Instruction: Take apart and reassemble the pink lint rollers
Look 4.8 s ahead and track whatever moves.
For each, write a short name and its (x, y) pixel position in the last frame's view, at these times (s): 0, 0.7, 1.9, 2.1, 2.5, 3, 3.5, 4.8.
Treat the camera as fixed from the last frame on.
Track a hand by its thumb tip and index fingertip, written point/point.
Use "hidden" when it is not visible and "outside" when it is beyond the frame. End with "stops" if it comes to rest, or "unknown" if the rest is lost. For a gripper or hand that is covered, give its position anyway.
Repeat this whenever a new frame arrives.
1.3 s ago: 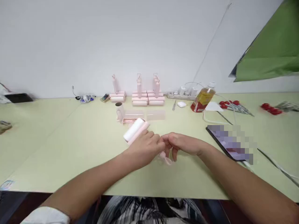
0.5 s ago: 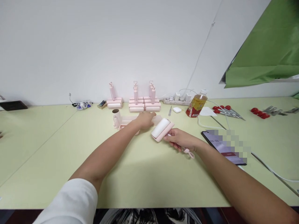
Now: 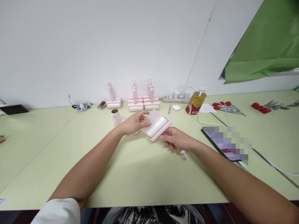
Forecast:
pink lint roller: (163, 131) (162, 131) (161, 133) (159, 127) (159, 126) (157, 112) (154, 107) (154, 107)
translucent roller cover: (151, 120) (153, 123) (155, 127) (150, 123) (151, 131) (156, 117) (153, 112) (154, 113)
white adhesive roll: (116, 116) (116, 116) (116, 116) (116, 116) (116, 116) (116, 116) (116, 116) (136, 132)
round pink end cap: hidden hidden hidden hidden hidden hidden (137, 131) (160, 130)
left hand: (152, 123)/(152, 116) (150, 128)/(152, 119) (155, 129)/(157, 123) (149, 119)/(152, 121) (151, 121)/(159, 126) (141, 113)/(141, 114) (109, 114)/(116, 111) (140, 126)/(135, 114)
right hand: (158, 138)/(163, 140) (158, 139)/(160, 140) (158, 135)/(160, 141) (167, 124)/(163, 121) (159, 128)/(157, 126) (157, 108)/(160, 111) (157, 105)/(161, 100) (159, 130)/(156, 125)

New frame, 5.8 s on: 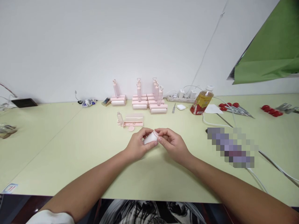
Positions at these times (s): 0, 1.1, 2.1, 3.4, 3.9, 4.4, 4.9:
white adhesive roll: (150, 139) (157, 143) (163, 133) (158, 132) (160, 129) stops
round pink end cap: (156, 134) (162, 133) (169, 125) (169, 132) hidden hidden hidden
round pink end cap: (131, 129) (131, 129) (141, 134) (147, 130) (150, 125) (151, 128) (152, 129)
left hand: (158, 142)/(154, 134) (151, 135)/(151, 134) (146, 136)/(144, 131) (149, 135)/(145, 132) (144, 130)/(133, 118) (141, 130)/(141, 121) (137, 131)/(136, 123)
right hand: (158, 138)/(159, 138) (156, 140)/(155, 132) (160, 135)/(167, 120) (163, 128)/(166, 127) (165, 126)/(164, 128) (166, 125)/(168, 125) (167, 123)/(168, 126)

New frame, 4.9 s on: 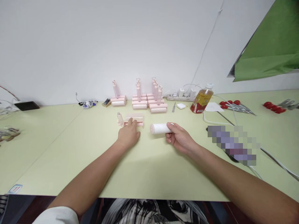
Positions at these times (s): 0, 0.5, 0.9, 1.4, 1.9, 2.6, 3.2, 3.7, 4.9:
white adhesive roll: (162, 128) (163, 133) (157, 140) (159, 142) (164, 152) (168, 159) (166, 155) (165, 157) (168, 133)
pink roller frame: (135, 124) (141, 146) (147, 140) (151, 142) (160, 158) (165, 167) (164, 164) (163, 165) (163, 137)
round pink end cap: (152, 129) (157, 139) (150, 149) hidden hidden hidden hidden hidden hidden
translucent pink roller handle: (120, 119) (120, 119) (120, 119) (120, 119) (120, 119) (120, 119) (120, 119) (120, 119) (131, 124)
left hand: (138, 131)/(136, 123) (142, 144)/(139, 144) (152, 129)/(153, 126) (152, 128)/(152, 125) (155, 145)/(157, 145) (152, 156)/(151, 156) (160, 153)/(161, 148) (165, 160)/(159, 150) (131, 131)/(131, 131)
right hand: (167, 123)/(168, 125) (167, 123)/(165, 127) (160, 130)/(157, 131) (154, 140)/(157, 131) (159, 154)/(153, 135) (167, 166)/(152, 150) (167, 163)/(152, 133) (164, 165)/(152, 132) (168, 126)/(168, 118)

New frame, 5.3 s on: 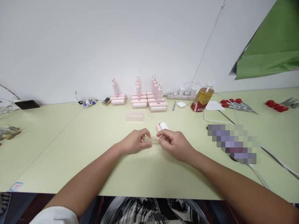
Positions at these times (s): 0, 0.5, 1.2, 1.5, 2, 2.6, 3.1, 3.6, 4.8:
white adhesive roll: (164, 128) (164, 128) (164, 128) (164, 128) (164, 128) (164, 128) (165, 131) (168, 128) (164, 134)
pink roller frame: (159, 129) (159, 129) (159, 129) (159, 129) (159, 129) (159, 129) (161, 135) (162, 130) (158, 137)
translucent pink roller handle: (152, 139) (149, 134) (152, 144) (153, 144) (153, 146) (151, 135) (149, 134) (147, 134) (150, 139)
left hand: (151, 145)/(149, 139) (143, 125)/(140, 125) (147, 129)/(147, 138) (147, 129)/(146, 138) (149, 131)/(147, 141) (153, 137)/(152, 132) (149, 137)/(153, 130) (151, 138)/(151, 131) (153, 143)/(154, 138)
right hand: (159, 139)/(157, 139) (161, 136)/(159, 135) (156, 148)/(150, 140) (155, 149)/(151, 141) (156, 150)/(151, 143) (159, 135)/(158, 138) (163, 135)/(165, 121) (169, 124)/(160, 119) (160, 135)/(158, 125)

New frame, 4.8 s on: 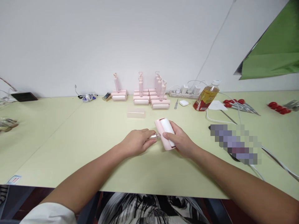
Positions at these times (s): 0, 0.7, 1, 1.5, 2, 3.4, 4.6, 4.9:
white adhesive roll: (169, 132) (166, 134) (166, 134) (159, 115) (161, 118) (158, 123) (143, 105) (143, 105)
pink roller frame: (162, 135) (160, 137) (160, 137) (154, 121) (163, 125) (162, 126) (143, 102) (143, 102)
translucent pink roller handle: (152, 137) (152, 139) (152, 138) (145, 126) (171, 145) (167, 142) (142, 92) (142, 92)
translucent roller cover: (136, 113) (136, 113) (136, 113) (136, 113) (136, 113) (158, 123) (143, 106) (143, 106)
left hand: (155, 141)/(156, 136) (155, 142)/(155, 137) (155, 141)/(154, 136) (151, 127)/(149, 127) (139, 119)/(139, 111) (156, 139)/(162, 125) (124, 92)/(120, 89) unknown
right hand: (162, 133)/(160, 123) (160, 135)/(159, 127) (161, 134)/(161, 125) (171, 121)/(167, 116) (161, 130)/(161, 134) (160, 129)/(158, 135) (154, 141)/(151, 140) (154, 141)/(151, 141)

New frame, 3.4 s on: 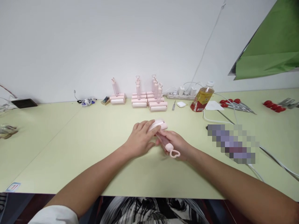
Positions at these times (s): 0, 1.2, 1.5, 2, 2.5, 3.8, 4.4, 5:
white adhesive roll: (156, 125) (141, 108) stops
pink roller frame: (160, 128) (141, 104) stops
translucent pink roller handle: (166, 144) (140, 95) stops
translucent roller cover: (156, 125) (141, 109) stops
pink lint roller: (117, 93) (117, 93) (117, 93) (118, 91) hidden (149, 123) (140, 140) (142, 148)
pink lint roller: (117, 98) (117, 98) (117, 98) (121, 97) hidden (162, 111) stops
translucent roller cover: hidden hidden hidden hidden hidden (159, 125) (164, 120) (153, 131)
translucent roller cover: (117, 102) (117, 102) (117, 102) (123, 101) hidden (160, 118) stops
left hand: (155, 141)/(160, 127) (123, 95)/(119, 93) unknown
right hand: (158, 131)/(156, 137) (153, 143)/(150, 142) (153, 143)/(149, 143) (153, 146)/(149, 144) (153, 143)/(149, 140) (155, 132)/(155, 123) (167, 122)/(166, 120) (158, 136)/(155, 125)

